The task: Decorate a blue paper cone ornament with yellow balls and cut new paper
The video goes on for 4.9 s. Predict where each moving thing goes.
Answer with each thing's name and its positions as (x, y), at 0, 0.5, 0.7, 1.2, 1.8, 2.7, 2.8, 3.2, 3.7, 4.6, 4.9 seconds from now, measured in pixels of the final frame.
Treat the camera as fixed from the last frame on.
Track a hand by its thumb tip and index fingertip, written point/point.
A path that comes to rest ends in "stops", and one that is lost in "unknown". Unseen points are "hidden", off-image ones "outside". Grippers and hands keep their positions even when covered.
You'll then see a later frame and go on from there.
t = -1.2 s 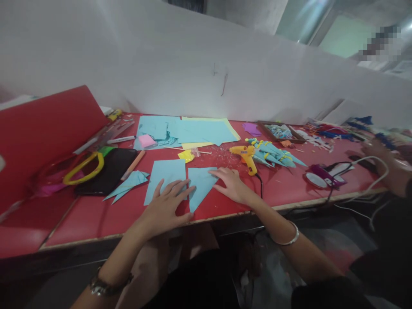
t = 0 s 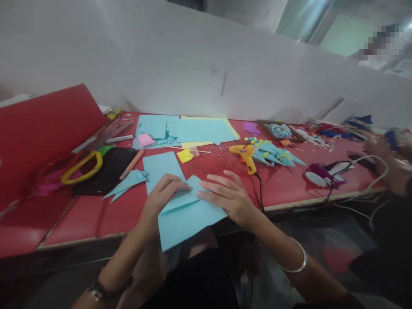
folded light blue paper: (188, 213) (195, 202) (196, 195) (194, 192) (194, 193) (196, 191) (197, 190) (192, 193) (194, 193) (191, 193) (193, 185)
left hand: (178, 192)/(189, 190) (174, 213)/(187, 207) (182, 210)/(187, 209) (183, 202)/(170, 211) (182, 206)/(179, 208) (169, 205)/(190, 201) (166, 208)/(192, 205) (152, 222)/(173, 212) (144, 221)/(173, 212) (157, 218)/(175, 209) (164, 209)/(172, 203)
right hand: (212, 199)/(197, 194) (211, 208)/(199, 202) (204, 209)/(197, 207) (197, 198)/(203, 198) (199, 203)/(201, 204) (197, 199)/(205, 201) (198, 199)/(205, 200) (201, 202)/(191, 193) (214, 213)/(207, 203) (199, 200)/(193, 189) (206, 187)/(199, 189)

